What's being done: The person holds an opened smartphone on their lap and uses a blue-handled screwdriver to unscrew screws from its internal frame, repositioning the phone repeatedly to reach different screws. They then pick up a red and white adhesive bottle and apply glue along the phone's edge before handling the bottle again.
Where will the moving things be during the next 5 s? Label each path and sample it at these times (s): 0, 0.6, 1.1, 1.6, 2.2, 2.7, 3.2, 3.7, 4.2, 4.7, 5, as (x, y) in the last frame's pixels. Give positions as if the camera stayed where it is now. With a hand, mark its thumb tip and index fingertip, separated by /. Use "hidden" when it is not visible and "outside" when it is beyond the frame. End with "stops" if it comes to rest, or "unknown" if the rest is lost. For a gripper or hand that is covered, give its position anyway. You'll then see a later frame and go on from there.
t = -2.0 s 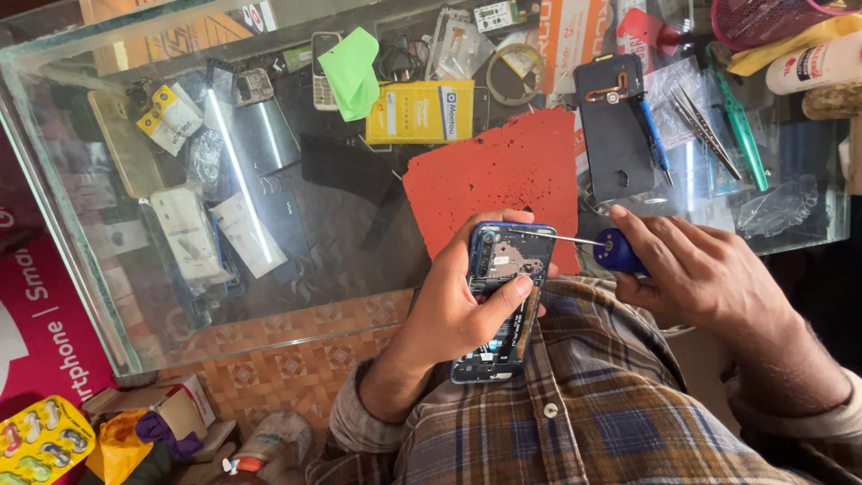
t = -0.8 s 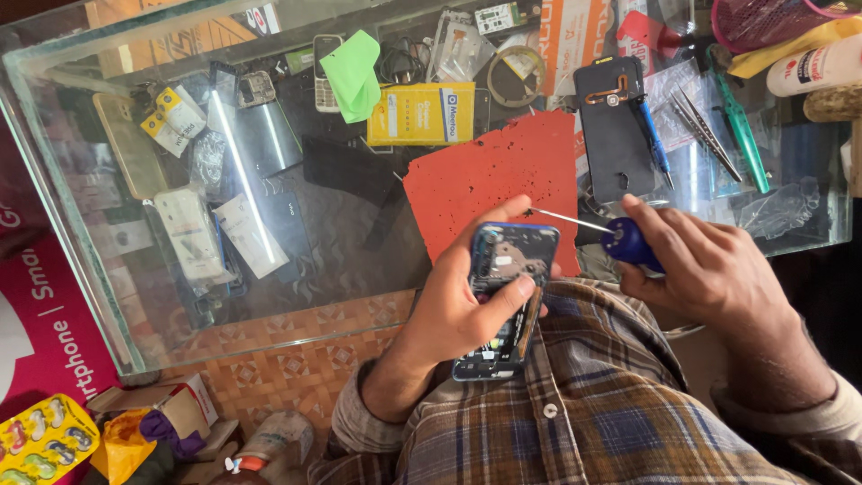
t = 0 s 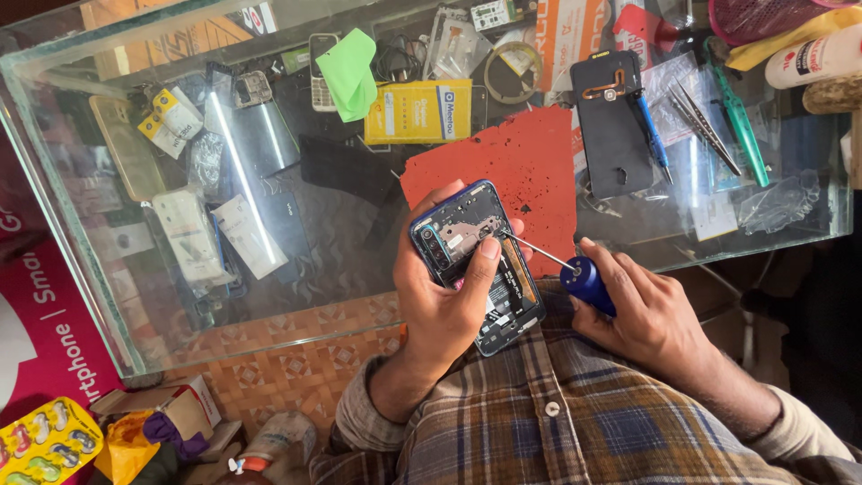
opened smartphone: (478, 268) (472, 250) (473, 252) (484, 257) (485, 257) (429, 232) (416, 219) (428, 200) (421, 204) (407, 172) (458, 201)
thick blue electric screwdriver: (589, 284) (583, 291) (577, 288) (577, 284) (581, 285) (589, 298) (587, 294) (572, 302) (554, 309) (566, 273) (571, 245)
left hand: (494, 243)/(461, 185) (500, 234)/(457, 184) (502, 235)/(502, 214) (510, 241)/(507, 209) (504, 238)/(501, 207) (417, 204)/(381, 158) (360, 192)/(385, 157) (334, 197)/(394, 144) (317, 193)/(371, 136) (321, 189)/(367, 118) (352, 228)/(410, 145)
right hand: (579, 299)/(591, 239) (577, 303)/(590, 240) (569, 301)/(586, 238) (572, 298)/(587, 234) (572, 298)/(588, 236) (578, 311)/(587, 247) (577, 308)/(585, 244) (573, 319)/(563, 255) (554, 328)/(555, 273) (525, 292)/(551, 243) (531, 240)/(554, 208)

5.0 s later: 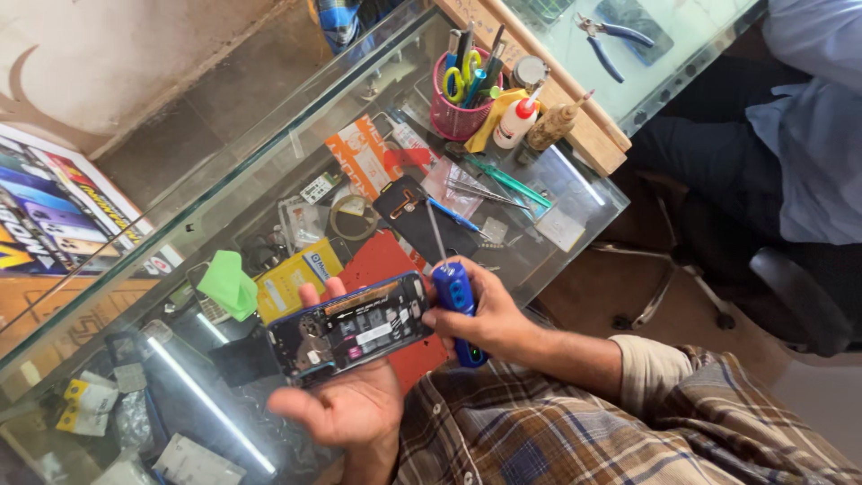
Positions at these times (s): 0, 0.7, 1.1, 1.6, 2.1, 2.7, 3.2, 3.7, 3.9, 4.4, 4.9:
opened smartphone: (350, 329) (427, 363) (434, 361) (430, 365) (432, 367) (417, 366) (397, 358) (355, 350) (338, 348) (367, 347) (397, 340)
thick blue electric screwdriver: (458, 307) (476, 299) (486, 295) (499, 288) (502, 287) (496, 296) (495, 310) (502, 320) (505, 322) (509, 299) (462, 301)
left hand: (268, 404)/(292, 309) (414, 330)/(403, 294) (422, 331)/(412, 296) (417, 335)/(410, 298) (419, 336)/(414, 299) (411, 342)/(381, 302) (390, 334)/(353, 300) (334, 330)/(286, 312) (312, 336)/(261, 323) (354, 337)/(300, 317) (392, 327)/(347, 300)
right hand: (426, 323)/(429, 288) (489, 321)/(461, 272) (505, 313)/(471, 267) (520, 304)/(485, 259) (520, 303)/(485, 260) (515, 306)/(483, 264) (514, 324)/(475, 282) (522, 333)/(481, 292) (525, 335)/(484, 295) (503, 313)/(491, 285) (454, 322)/(447, 288)

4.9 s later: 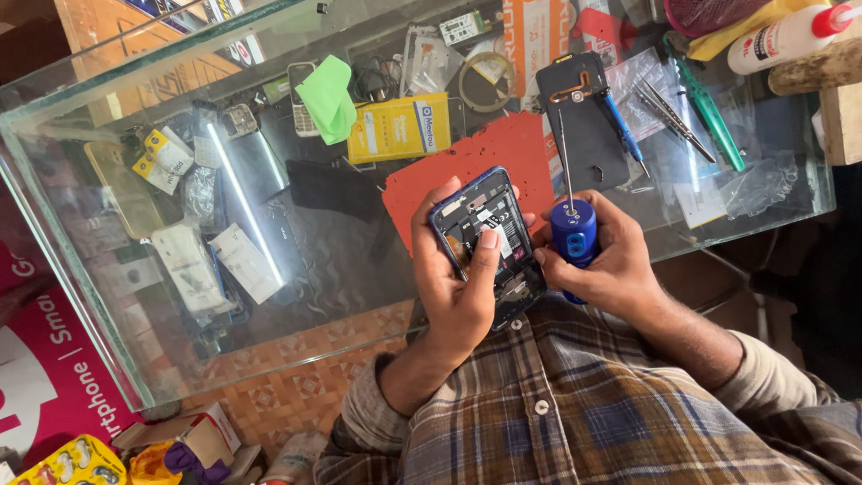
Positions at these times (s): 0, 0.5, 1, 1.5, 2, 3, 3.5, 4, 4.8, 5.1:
opened smartphone: (490, 249) (480, 245) (431, 228) (453, 214) (473, 240) (472, 219) (459, 238) (467, 237) (451, 219) (457, 216)
thick blue electric screwdriver: (574, 242) (573, 235) (707, 123) (726, 126) stops
red work mat: (474, 175) (474, 175) (474, 175) (474, 175) (474, 175) (474, 175) (474, 175) (474, 175) (449, 194) (449, 191)
thin blue precision screwdriver: (624, 129) (624, 129) (624, 129) (629, 120) (646, 111) stops
left hand: (492, 234)/(457, 181) (474, 221)/(451, 177) (382, 196)/(389, 186) (428, 250)/(392, 220) (433, 251)/(429, 242) (430, 274)/(433, 263) (445, 265)/(358, 229) (436, 254)/(391, 228) (446, 260)/(372, 199) (430, 268)/(378, 204)
right hand: (539, 255)/(550, 217) (544, 251)/(555, 221) (685, 137)/(724, 93) (632, 137)/(640, 126) outside (493, 268)/(493, 186) (654, 292)/(687, 292) (549, 267)/(575, 223) (563, 118)/(566, 73) (546, 90)/(551, 43)

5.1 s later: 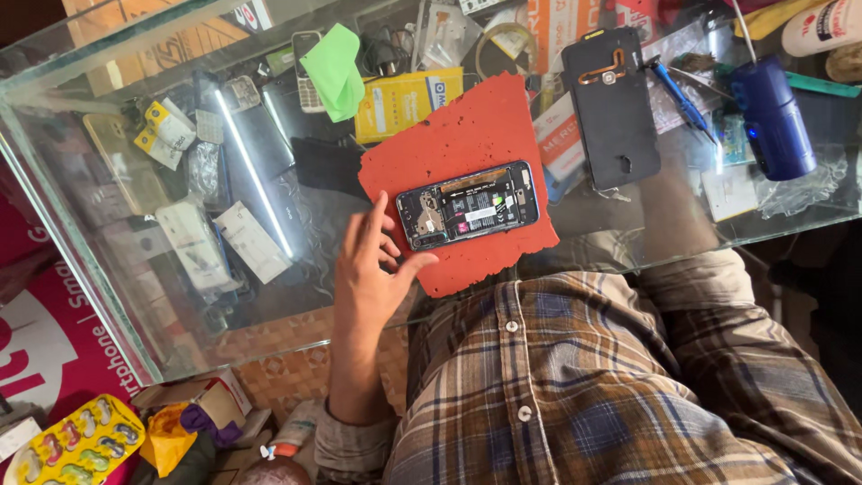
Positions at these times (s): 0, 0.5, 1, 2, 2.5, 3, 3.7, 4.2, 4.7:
opened smartphone: (467, 206) (474, 203) (487, 195) (488, 191) (486, 194) (508, 177) stops
red and white glue tube: hidden hidden hidden (644, 225) (692, 281) (635, 256) (548, 271) (537, 269) (521, 205)
small white glue cap: hidden hidden hidden hidden hidden (536, 239) (461, 279) (443, 260) (446, 248)
left hand: (438, 259)/(386, 191) (436, 254)/(399, 183) (468, 234)/(424, 179) (476, 224)/(440, 179) (477, 239)/(430, 167) (493, 262)/(444, 178) (462, 283)/(457, 291) (416, 252)/(433, 267) (432, 236)/(438, 252)
right hand: (570, 70)/(579, 17) (566, 61)/(579, 12) (571, 63)/(590, 22) (649, 218)/(677, 202) (699, 301)/(695, 261) (677, 289)/(660, 241) (579, 297)/(551, 245) (570, 296)/(536, 252) (548, 230)/(529, 190)

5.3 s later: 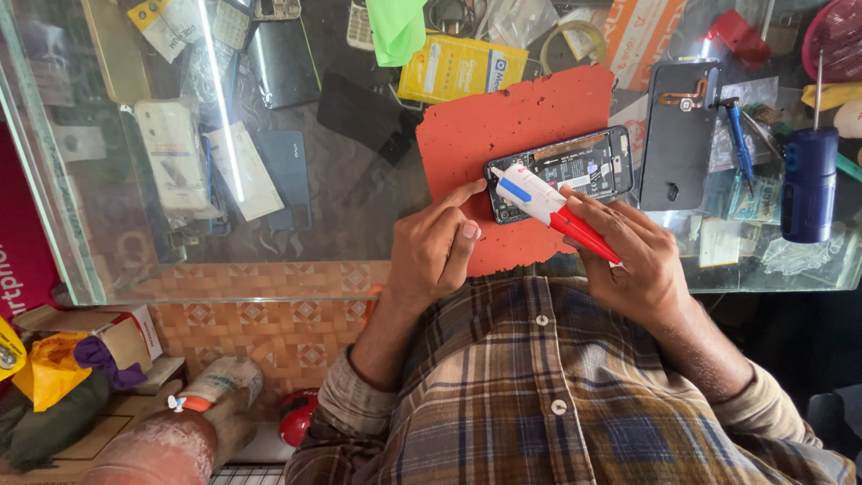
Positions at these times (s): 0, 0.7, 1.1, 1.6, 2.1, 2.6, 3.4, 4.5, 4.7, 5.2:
red and white glue tube: (555, 210) (557, 241) (560, 261) (576, 272) (571, 271) (594, 269) (618, 266) (678, 244) (677, 222) (663, 192)
left hand: (473, 218)/(459, 238) (472, 218)/(461, 236) (469, 217)/(461, 235) (466, 217)/(458, 237) (464, 218)/(456, 235) (462, 218)/(453, 239) stops
right hand: (579, 242)/(574, 199) (606, 280)/(579, 230) (605, 294)/(580, 248) (605, 296)/(599, 257) (591, 294)/(592, 260) (621, 294)/(618, 259) (637, 290)/(645, 256) (687, 263)/(704, 236) (685, 245)/(707, 223) (667, 216)/(688, 191)

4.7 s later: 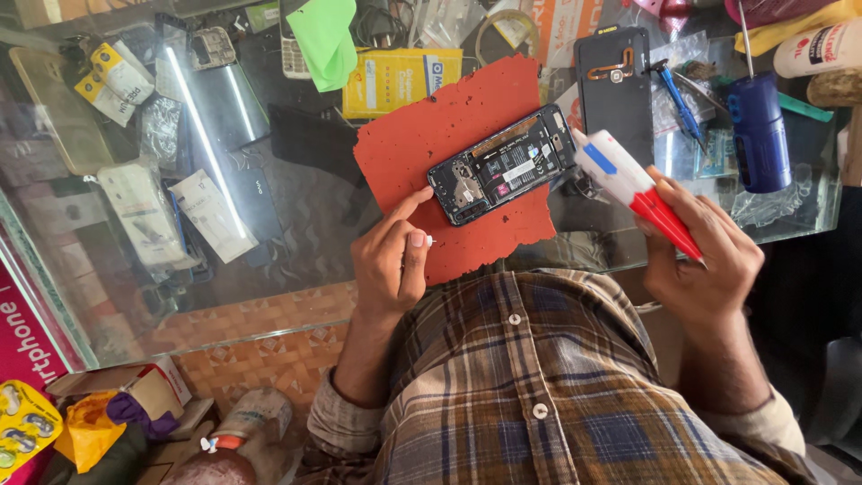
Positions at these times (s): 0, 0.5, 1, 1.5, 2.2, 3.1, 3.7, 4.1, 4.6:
red and white glue tube: (637, 191) (618, 164) (630, 183) (642, 213) (506, 213) (512, 206) (535, 198) (550, 191) (570, 183)
right hand: (651, 213)/(665, 188) (628, 187)/(640, 159) (647, 207)/(651, 178) (669, 239)/(664, 209) (527, 238)/(524, 203) (533, 231)/(529, 191) (553, 223)/(553, 183) (568, 215)/(571, 177) (586, 206)/(594, 172)

